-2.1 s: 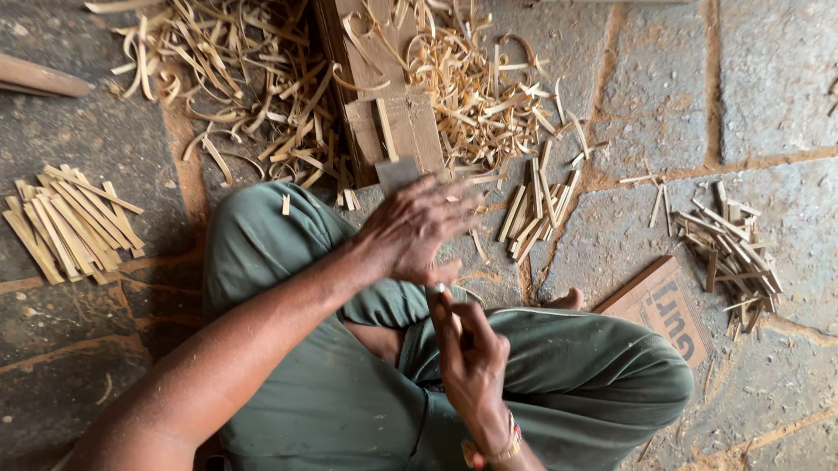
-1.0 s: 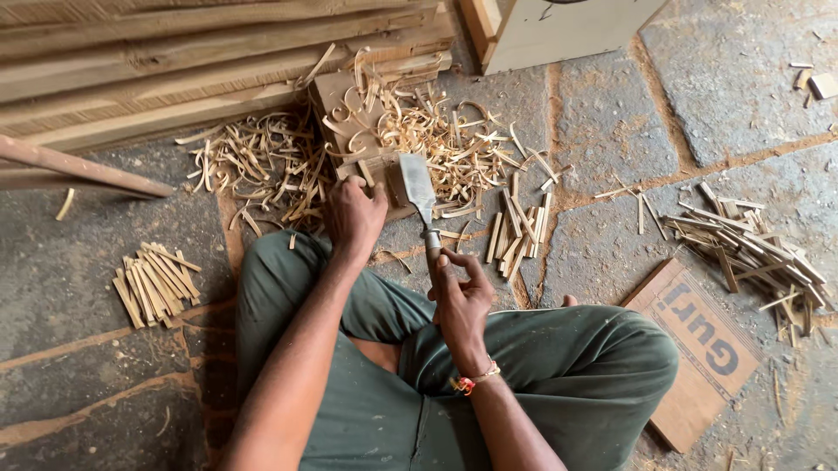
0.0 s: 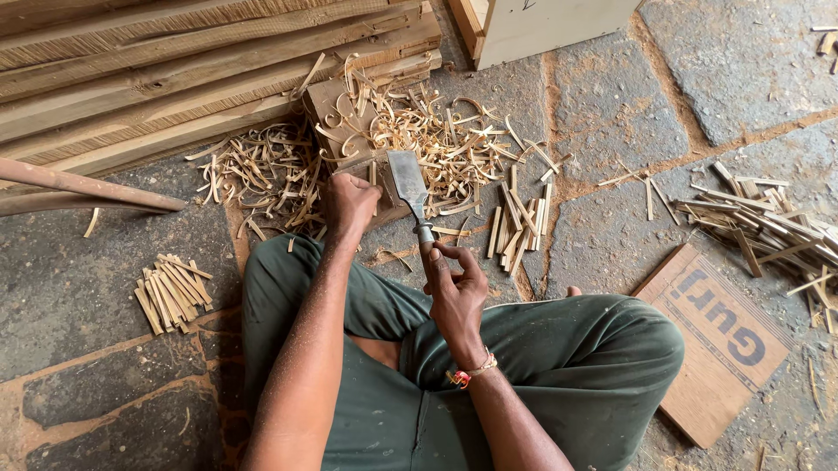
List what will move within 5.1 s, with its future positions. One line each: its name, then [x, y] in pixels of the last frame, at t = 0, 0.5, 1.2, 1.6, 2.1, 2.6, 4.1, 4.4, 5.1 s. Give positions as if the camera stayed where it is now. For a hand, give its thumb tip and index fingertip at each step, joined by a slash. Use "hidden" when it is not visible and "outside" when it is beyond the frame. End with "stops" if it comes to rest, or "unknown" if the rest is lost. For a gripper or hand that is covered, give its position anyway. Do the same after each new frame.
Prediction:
wide-bladed chisel: [422, 224] [422, 226] [424, 294] [425, 293] [425, 295] [421, 264] [436, 254] [438, 254] [432, 283]
thin wooden strip: hidden hidden [460, 348] [461, 347] [455, 350] [441, 306] hidden hidden [472, 340]
left hand: [376, 190]/[368, 192] [373, 188]/[363, 189] [458, 294]/[428, 287] [462, 290]/[428, 288] [463, 304]/[456, 273] [443, 255]/[456, 226] [373, 190]/[371, 197] [376, 189]/[373, 197] [468, 285]/[449, 266]
right hand: [436, 251]/[435, 246] [435, 254]/[434, 248] [444, 338]/[446, 322] [445, 337]/[446, 323] [441, 339]/[442, 337] [430, 294]/[441, 308] [446, 290]/[450, 278] [448, 292]/[451, 280] [459, 331]/[458, 314]

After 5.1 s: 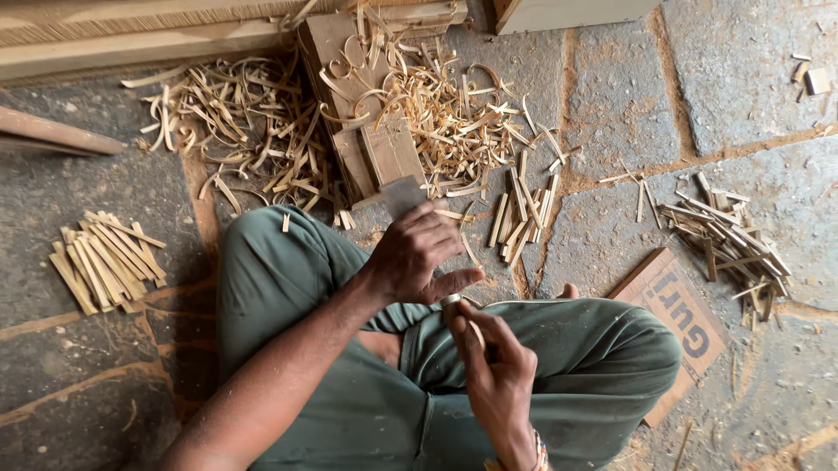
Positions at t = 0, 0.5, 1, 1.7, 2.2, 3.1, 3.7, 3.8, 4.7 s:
wide-bladed chisel: [437, 272] [432, 276] [432, 275] [422, 242] [405, 205] [406, 207] [439, 216] [442, 232] [425, 262]
thin wooden strip: [477, 335] [473, 337] [471, 336] [451, 298] [431, 255] [432, 254] [470, 285] [476, 290] [458, 322]
left hand: [481, 280]/[456, 254] [476, 279]/[436, 270] [476, 276]/[434, 268] [455, 241]/[461, 205] [437, 180]/[437, 143] [341, 98]/[332, 105] [339, 114]/[340, 112] [428, 201]/[418, 184] [467, 273]/[463, 225]
right hand: [463, 325]/[462, 306] [456, 328]/[454, 312] [456, 326]/[452, 311] [440, 286]/[441, 291] [417, 241]/[417, 241] [417, 239]/[416, 233] [456, 259]/[455, 250] [463, 280]/[464, 267] [442, 307]/[445, 311]

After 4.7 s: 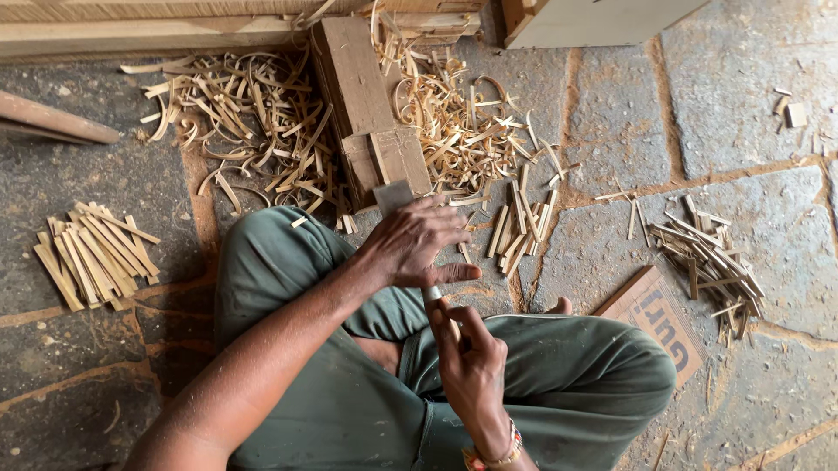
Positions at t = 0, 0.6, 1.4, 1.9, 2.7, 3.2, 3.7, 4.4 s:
wide-bladed chisel: [424, 270] [407, 213] [433, 234] [438, 247] [415, 278] [401, 218] [430, 210] [397, 210]
thin wooden strip: [378, 160] [373, 155] [366, 150] [377, 154] [377, 154] [372, 152] [368, 149] [413, 226]
thin wooden strip: [456, 331] [434, 267] hidden hidden hidden hidden hidden hidden
left hand: [466, 282]/[461, 234] [452, 203]/[453, 158] [372, 161]/[364, 166] [423, 198]/[417, 194] [456, 287]/[459, 228] [448, 201]/[448, 148] [370, 153]/[352, 154] [376, 209]/[370, 196]
right hand: [441, 315]/[443, 320] [421, 252]/[424, 253] [443, 270]/[443, 261] [454, 291]/[451, 280] [432, 320]/[431, 323] [415, 254]/[419, 259] [442, 245]/[440, 238] [407, 244]/[407, 238]

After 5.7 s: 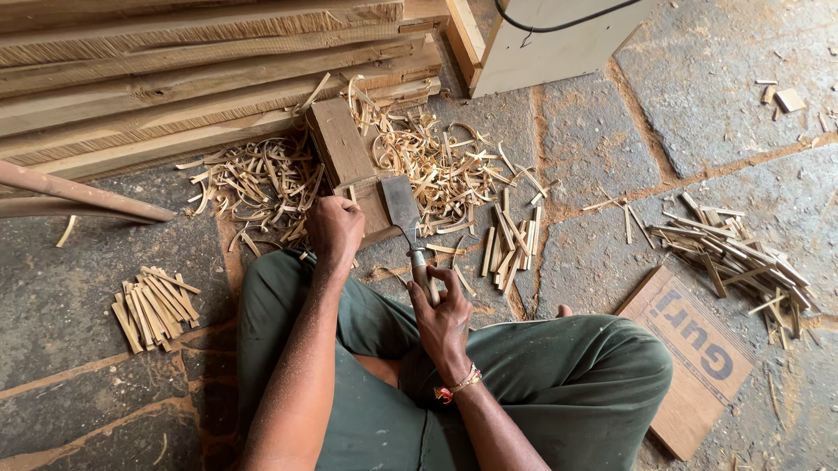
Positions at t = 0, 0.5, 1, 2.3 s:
wide-bladed chisel: [414, 246] [415, 249] [417, 247] [399, 264]
left hand: [352, 213]/[358, 216] [358, 206]/[361, 213] [352, 193]/[350, 202] [413, 253]/[433, 223]
right hand: [413, 284]/[429, 272] [415, 286]/[430, 274] [417, 284]/[433, 270] [412, 294]/[412, 295]

